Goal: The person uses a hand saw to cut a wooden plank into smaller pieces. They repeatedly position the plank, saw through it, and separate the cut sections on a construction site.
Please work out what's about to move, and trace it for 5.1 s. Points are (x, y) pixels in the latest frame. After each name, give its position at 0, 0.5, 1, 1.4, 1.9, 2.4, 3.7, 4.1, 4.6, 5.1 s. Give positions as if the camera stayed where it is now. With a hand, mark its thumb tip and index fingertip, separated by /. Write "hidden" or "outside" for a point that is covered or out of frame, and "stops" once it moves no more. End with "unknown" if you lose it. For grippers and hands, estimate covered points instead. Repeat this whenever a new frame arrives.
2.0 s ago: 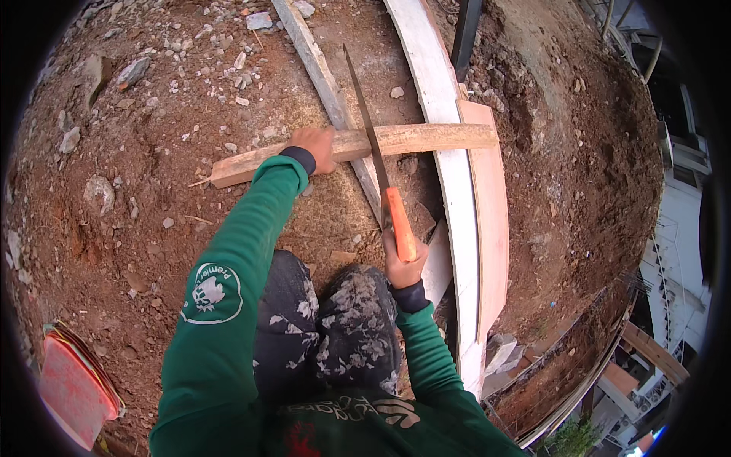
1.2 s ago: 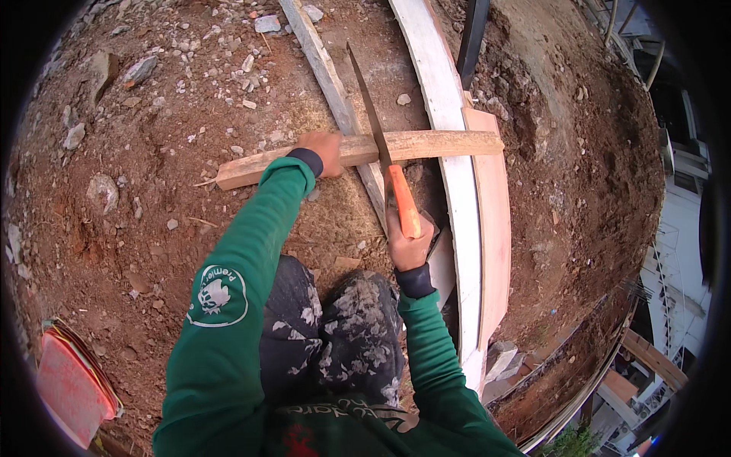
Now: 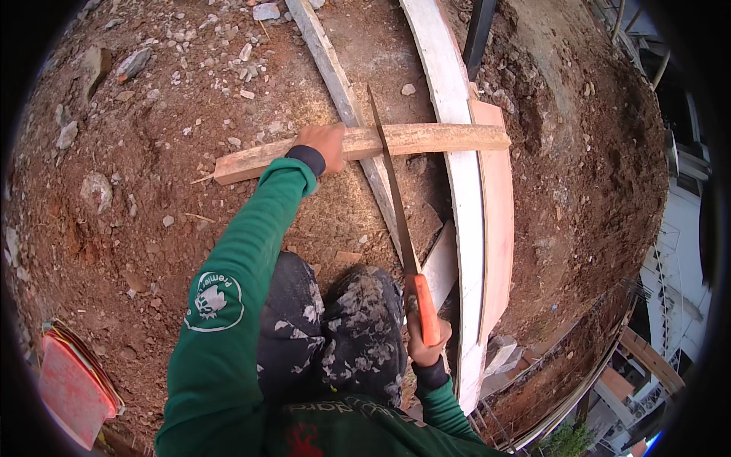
hand saw with orange handle: (403, 234) (400, 207) (397, 167) (398, 188) (398, 174) (395, 186) (389, 176) (381, 154) (387, 168) (386, 166)
short light-brown wooden plank: (362, 143) (366, 144) (370, 142) (366, 142) (370, 139) (367, 145) (365, 150) (354, 129) (358, 138) (362, 136)
left hand: (338, 164)/(333, 141) (343, 161)/(337, 139) (347, 159)/(344, 136) (343, 163)/(339, 137) (343, 157)/(340, 133) (336, 159)/(335, 136) (345, 166)/(338, 139) (339, 151)/(319, 120) (348, 160)/(325, 131) (353, 158)/(332, 130)
right hand: (412, 308)/(413, 290) (408, 278)/(407, 263) (397, 227)/(399, 237) (404, 254)/(404, 250) (398, 226)/(397, 232) (399, 259)/(399, 248) (391, 238)/(393, 239) (389, 219)/(390, 216) (393, 240)/(394, 233) (390, 247)/(388, 239)

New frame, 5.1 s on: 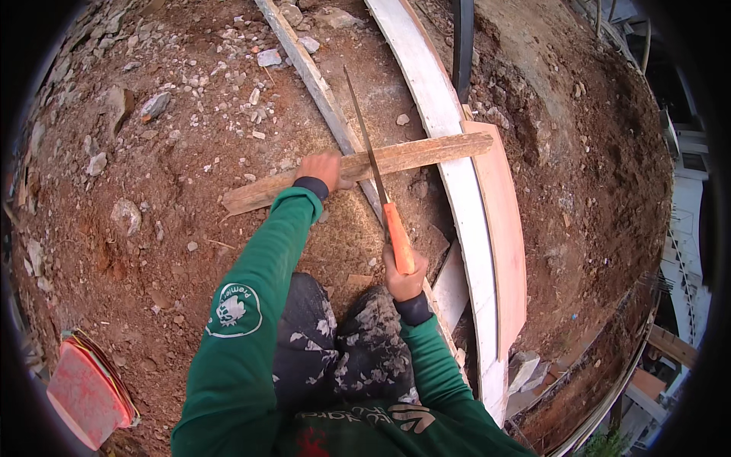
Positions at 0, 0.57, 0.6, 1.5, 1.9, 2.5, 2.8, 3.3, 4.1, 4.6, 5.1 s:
hand saw with orange handle: (380, 190) (397, 277) (400, 282) (391, 213) (396, 189) (397, 210) (403, 201) (406, 235) (415, 280) (420, 293) (413, 252)
short light-brown wooden plank: (359, 166) (354, 170) (354, 171) (366, 188) (370, 171) (369, 167) (369, 170) (376, 202) (375, 189) (377, 197) (385, 220)
left hand: (352, 187)/(331, 164) (347, 188)/(327, 167) (348, 188)/(328, 166) (368, 205)/(337, 185) (354, 194)/(337, 163) (343, 190)/(330, 163) (350, 197)/(337, 173) (358, 218)/(349, 192) (350, 202)/(338, 189) (352, 210)/(340, 198) (363, 231)/(357, 217)
right hand: (392, 263)/(389, 257) (405, 329)/(407, 308) (408, 335)/(411, 315) (394, 269)/(399, 258) (403, 244)/(404, 241) (412, 272)/(412, 273) (418, 270)/(415, 268) (414, 300)/(420, 272) (426, 335)/(428, 326) (428, 344)/(432, 320) (414, 315)/(424, 288)

